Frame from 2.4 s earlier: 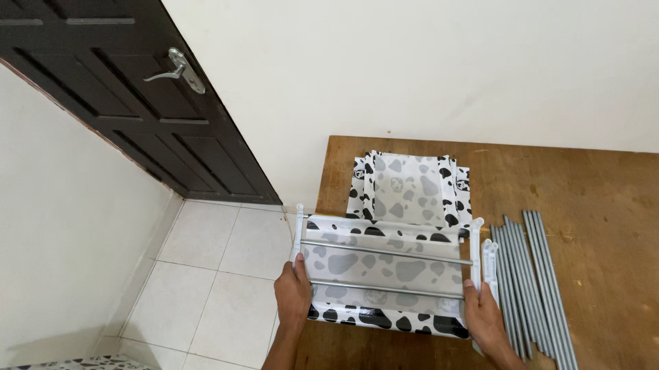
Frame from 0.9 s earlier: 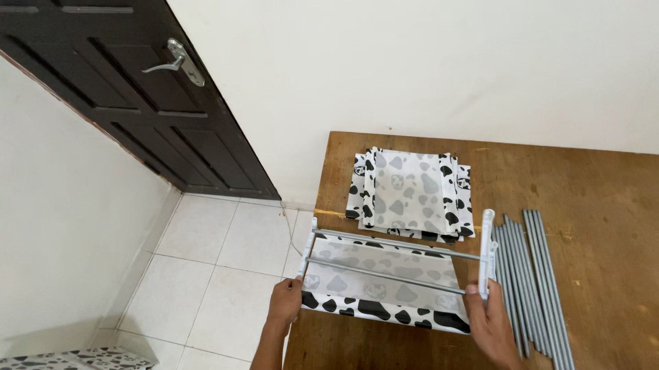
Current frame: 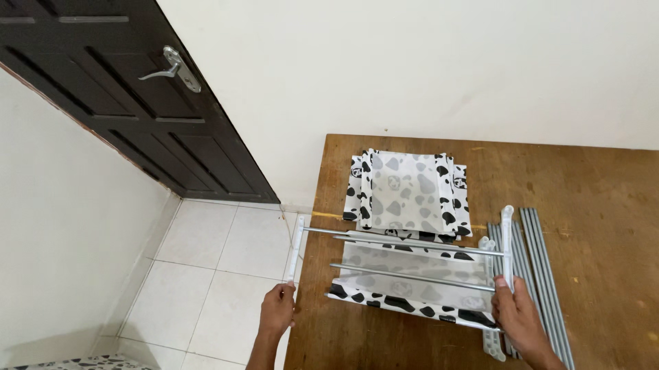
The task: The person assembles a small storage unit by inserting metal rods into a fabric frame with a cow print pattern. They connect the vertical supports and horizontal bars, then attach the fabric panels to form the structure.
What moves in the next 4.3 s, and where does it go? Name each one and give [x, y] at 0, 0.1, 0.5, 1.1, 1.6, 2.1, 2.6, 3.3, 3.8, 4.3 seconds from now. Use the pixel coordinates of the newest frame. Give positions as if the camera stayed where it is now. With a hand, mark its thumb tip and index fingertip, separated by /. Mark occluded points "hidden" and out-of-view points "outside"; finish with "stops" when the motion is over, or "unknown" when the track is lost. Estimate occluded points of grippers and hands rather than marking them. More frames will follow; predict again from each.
cow print fabric panel: [412, 277] [408, 283] [392, 298] [376, 298] [377, 302] [381, 291] [387, 294] stops
white plastic side bracket: [293, 262] [291, 263] [272, 270] [258, 284] [213, 291] [114, 320] [301, 262] [364, 240] [297, 227] [376, 284]
white side bracket with three metal rods: [453, 282] [449, 289] [427, 307] [415, 312] stops
gray metal rod: [335, 233] [330, 233] [314, 240] [300, 247] [291, 253] [207, 250] [366, 261] [431, 270] [481, 259] [553, 286]
left hand: [291, 281]/[297, 292] [288, 283]/[294, 296] [269, 293]/[274, 309] [256, 311]/[264, 320] [208, 321]/[217, 327] [117, 349]/[133, 355] [284, 294]/[290, 302] [370, 241]/[364, 250] [307, 231]/[301, 244] [377, 293]/[369, 290]
right hand: [500, 283]/[492, 288] [494, 289]/[487, 294] [468, 305]/[467, 314] [416, 274]/[419, 259] [398, 266]/[394, 257] [395, 259]/[394, 242] [397, 278]/[394, 295] [449, 286]/[457, 308] [478, 276]/[470, 284] [552, 290]/[551, 282]

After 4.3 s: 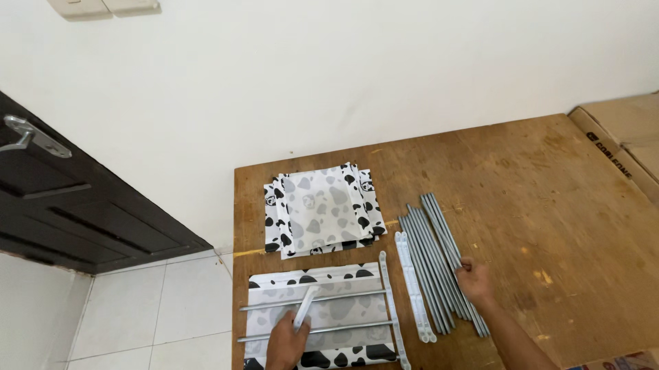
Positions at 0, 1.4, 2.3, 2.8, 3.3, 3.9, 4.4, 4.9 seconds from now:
white plastic side bracket: [303, 312] [310, 321] [286, 341] [286, 343] [239, 344] [239, 354] [236, 348] [240, 342]
white side bracket with three metal rods: [355, 326] [355, 326] [349, 318] [356, 314] [366, 304] [370, 296] [495, 252] [485, 219]
left hand: [305, 322]/[298, 321] [307, 337]/[306, 321] [304, 330]/[303, 321] [304, 329]/[304, 324] [251, 338]/[257, 352] [264, 348]/[252, 355] [257, 353]/[250, 359] [250, 354]/[247, 357]
right hand: [457, 267]/[456, 260] [460, 267]/[472, 258] [373, 318]/[368, 310] [386, 293]/[389, 291] [401, 282]/[393, 287] [410, 274]/[400, 278] [516, 230]/[503, 235] [509, 218]/[497, 221]

